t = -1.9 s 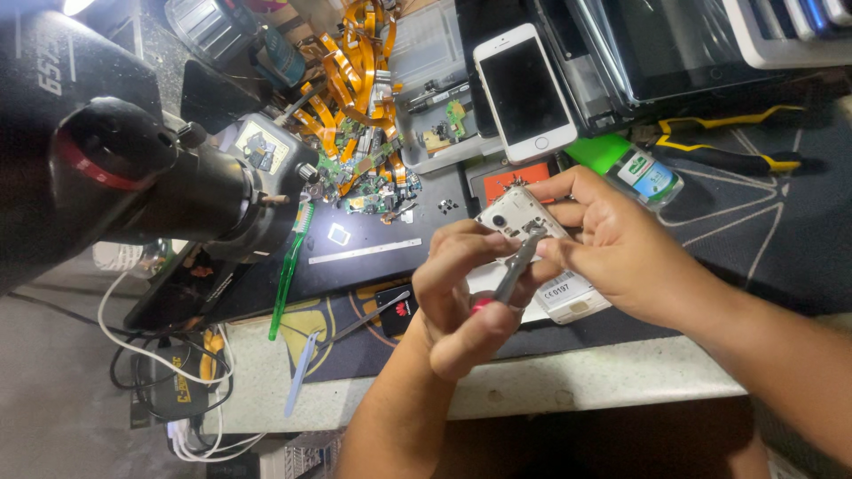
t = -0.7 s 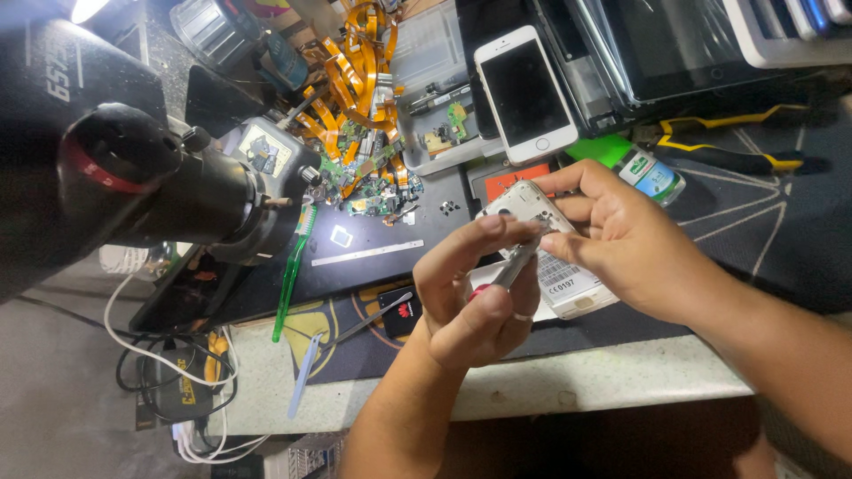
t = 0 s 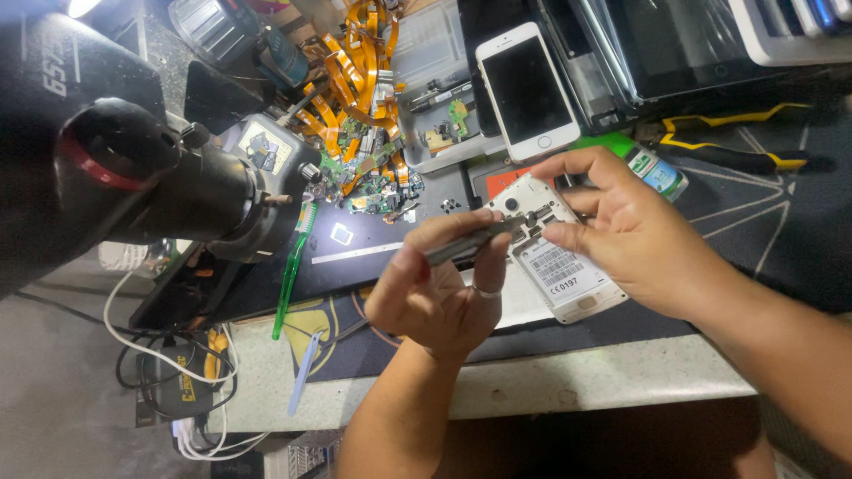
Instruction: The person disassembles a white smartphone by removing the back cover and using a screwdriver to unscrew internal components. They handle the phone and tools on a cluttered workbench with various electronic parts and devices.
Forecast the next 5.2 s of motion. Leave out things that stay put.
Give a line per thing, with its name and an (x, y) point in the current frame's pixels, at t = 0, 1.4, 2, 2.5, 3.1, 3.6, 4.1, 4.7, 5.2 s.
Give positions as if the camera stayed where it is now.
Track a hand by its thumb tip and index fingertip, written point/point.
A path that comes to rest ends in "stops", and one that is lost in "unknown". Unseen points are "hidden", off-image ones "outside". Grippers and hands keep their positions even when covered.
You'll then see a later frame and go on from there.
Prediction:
white smartphone with exposed back: (556, 249) (574, 201) (603, 156) (529, 230) (544, 273) (548, 256) (545, 257) (545, 262) (543, 255)
silver screwdriver with red cap: (477, 239) (466, 221) (543, 227) (444, 200) (450, 213) (465, 270) (474, 279) (465, 262) (482, 264)
left hand: (499, 245)/(407, 257) (480, 228)/(391, 177) (548, 243)/(489, 166) (435, 203)/(372, 144) (443, 222)/(354, 179) (482, 279)/(406, 316) (495, 274)/(431, 322) (490, 274)/(410, 295) (496, 261)/(425, 314)
right hand: (545, 231)/(536, 179) (595, 166)/(594, 114) (639, 137)/(654, 60) (543, 253)/(533, 186) (532, 276)/(507, 239) (528, 262)/(500, 199) (525, 265)/(500, 208) (520, 268)/(497, 214) (526, 263)/(503, 210)

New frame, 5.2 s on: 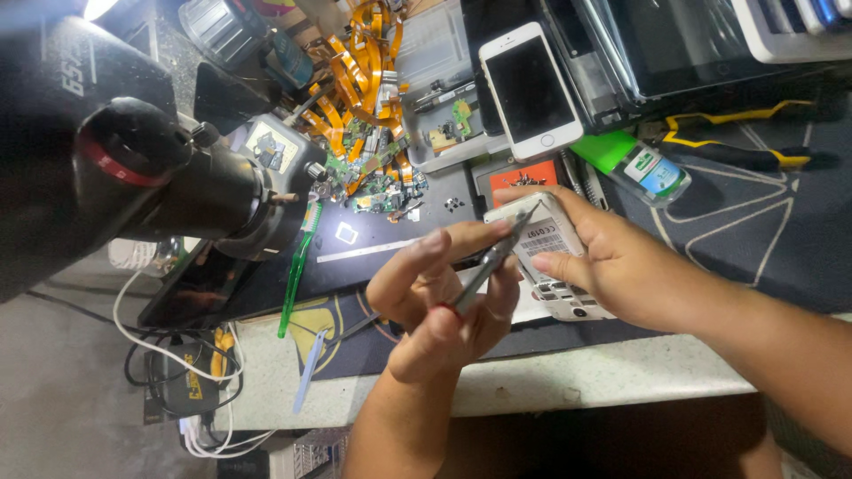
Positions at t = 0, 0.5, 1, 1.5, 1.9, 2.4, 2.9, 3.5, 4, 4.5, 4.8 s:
white smartphone with exposed back: (550, 255) (550, 256) (550, 257) (555, 257) (562, 251) (573, 229) (568, 224) (577, 224) (573, 228) stops
silver screwdriver with red cap: (490, 262) (492, 259) (487, 258) (477, 244) (458, 237) (459, 225) (474, 228) (445, 246) (462, 251) (465, 251) (459, 239)
left hand: (503, 260)/(434, 311) (502, 257)/(437, 303) (501, 262)/(435, 300) (480, 262)/(409, 274) (442, 251)/(367, 253) (437, 233)/(370, 221) (463, 236)/(395, 221) (447, 264)/(386, 281) (469, 262)/(417, 279) (482, 256)/(447, 270) (482, 250)/(420, 269)
right hand: (532, 264)/(510, 211) (530, 261)/(508, 209) (531, 261)/(510, 210) (536, 259)/(508, 200) (540, 248)/(526, 154) (553, 219)/(551, 208) (552, 219)/(554, 209) (569, 200)/(559, 154) (563, 210)/(551, 169) (561, 214)/(548, 182) (561, 215)/(547, 183)

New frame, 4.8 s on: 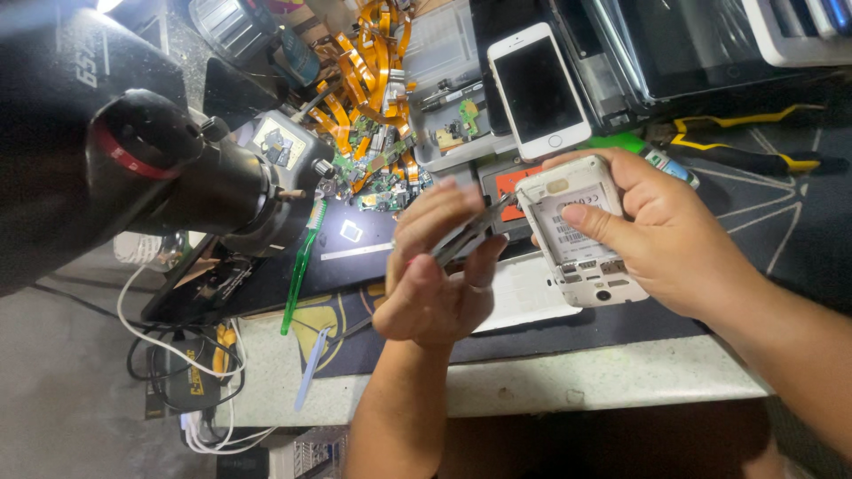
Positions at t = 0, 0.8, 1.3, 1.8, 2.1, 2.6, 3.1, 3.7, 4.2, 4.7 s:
white smartphone with exposed back: (582, 230) (582, 229) (579, 229) (581, 228) (580, 228) (586, 229) (587, 226) (594, 220) (608, 201) (631, 177)
silver screwdriver with red cap: (469, 233) (474, 232) (474, 239) (480, 239) (478, 237) (457, 226) (466, 229) (481, 227) (458, 233) (574, 290)
left hand: (490, 244)/(430, 262) (490, 230)/(431, 261) (495, 233)/(437, 262) (499, 235)/(444, 264) (493, 232)/(441, 262) (473, 230)/(389, 254) (485, 235)/(392, 236) (500, 234)/(406, 224) (481, 239)/(379, 228) (583, 297)/(569, 295)
right hand: (568, 211)/(554, 179) (567, 212)/(552, 182) (565, 211)/(552, 180) (564, 208)/(549, 178) (563, 209)/(549, 178) (565, 207)/(542, 171) (568, 206)/(559, 203) (594, 186)/(577, 129) (708, 91)/(613, 102) (754, 81)/(648, 81)

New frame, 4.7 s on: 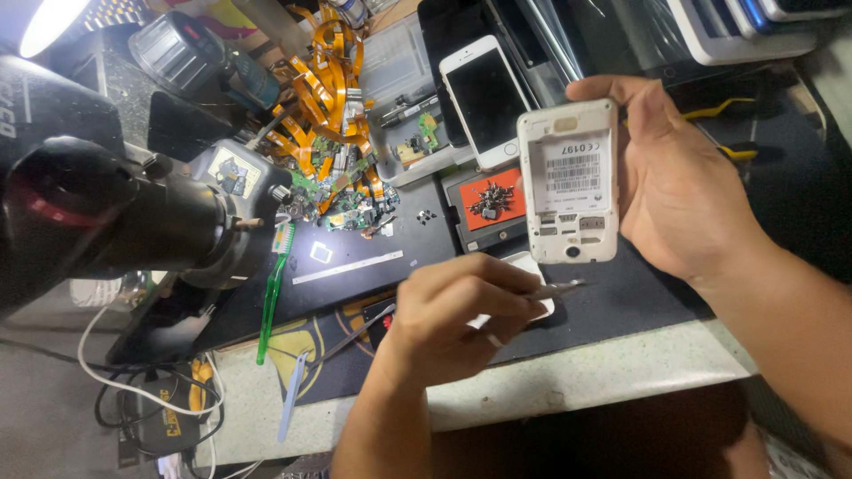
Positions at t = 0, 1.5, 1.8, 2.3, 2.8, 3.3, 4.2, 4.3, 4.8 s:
white smartphone with exposed back: (570, 182) (593, 164) (592, 167) (596, 161) (586, 176) (586, 180) (551, 230) (554, 223) (581, 221)
silver screwdriver with red cap: (526, 297) (587, 326) (587, 346) (541, 320) (484, 306) stops
thin metal pry tool: (357, 333) (357, 333) (357, 333) (357, 333) (357, 333) (352, 331) (439, 203) (448, 202) (520, 281)
left hand: (534, 303)/(519, 303) (574, 332)/(567, 323) (579, 377)/(577, 358) (511, 341)/(518, 317) (407, 316)/(405, 301) (362, 324)/(362, 312) (430, 211)/(418, 201) (443, 222)/(431, 212) (542, 252)/(543, 229)
right hand: (661, 87)/(576, 91) (600, 123)/(613, 97) (599, 124)/(608, 91) (602, 126)/(601, 85) (588, 138)/(575, 95) (577, 147)/(544, 127) (557, 157)/(505, 130) (578, 141)/(517, 136) (613, 116)/(531, 145)

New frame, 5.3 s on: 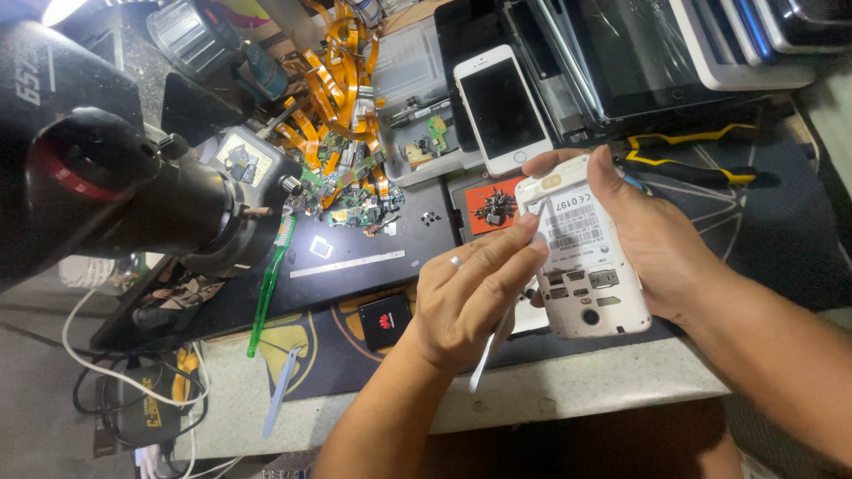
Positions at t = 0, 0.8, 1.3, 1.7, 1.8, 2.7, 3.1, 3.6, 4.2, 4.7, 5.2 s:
white smartphone with exposed back: (583, 245) (592, 253) (589, 226) (581, 228) (578, 233) (570, 217) (586, 220) (594, 209) (630, 168) (542, 233) (578, 161)
thin metal pry tool: (506, 303) (469, 312) (433, 286) (503, 298) (523, 298) (595, 333) (485, 244) (457, 212) (470, 201) (407, 171) (488, 177)
left hand: (533, 255)/(535, 237) (535, 267)/(534, 256) (504, 263)/(485, 251) (538, 270)/(533, 258) (548, 276)/(541, 261) (597, 290)/(588, 293) (501, 232)/(486, 197) (499, 230)/(456, 156) (597, 300)/(510, 181) (480, 235)/(447, 149) (460, 211)/(467, 175)
right hand: (612, 148)/(533, 171) (612, 157)/(531, 187) (647, 137)/(538, 140) (635, 169)/(542, 146) (632, 179)/(539, 150) (587, 190)/(541, 158) (624, 159)/(558, 141) (648, 132)/(563, 122) (683, 129)/(669, 63) (552, 235)/(534, 209) (650, 98)/(562, 118)

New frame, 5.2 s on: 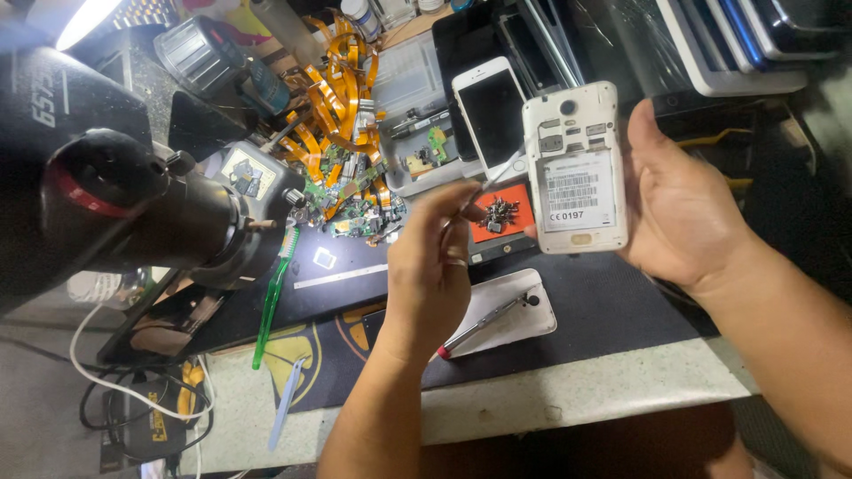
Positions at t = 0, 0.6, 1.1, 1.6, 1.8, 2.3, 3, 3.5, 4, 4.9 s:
white smartphone with exposed back: (575, 169) (574, 176) (572, 192) (569, 200) (566, 208) (561, 235) (558, 253) (558, 257) (563, 264) (576, 281)
thin metal pry tool: (477, 193) (506, 209) (509, 206) (484, 217) (456, 216) (411, 270) (436, 300) (438, 303) (462, 329) (419, 317)
left hand: (459, 220)/(465, 185) (489, 224)/(500, 198) (491, 230)/(505, 196) (482, 223)/(484, 198) (464, 229)/(465, 219) (460, 255)/(454, 239) (495, 245)/(480, 245) (491, 246)/(479, 248) (508, 261)/(486, 267) (492, 277)/(470, 286)
right hand: (644, 106)/(558, 126) (627, 117)/(548, 117) (611, 146)/(547, 140) (606, 149)/(537, 147) (593, 153)/(527, 162) (570, 175)/(508, 182) (558, 199)/(511, 224) (550, 206)/(506, 239) (554, 206)/(520, 246) (554, 233)/(515, 268)

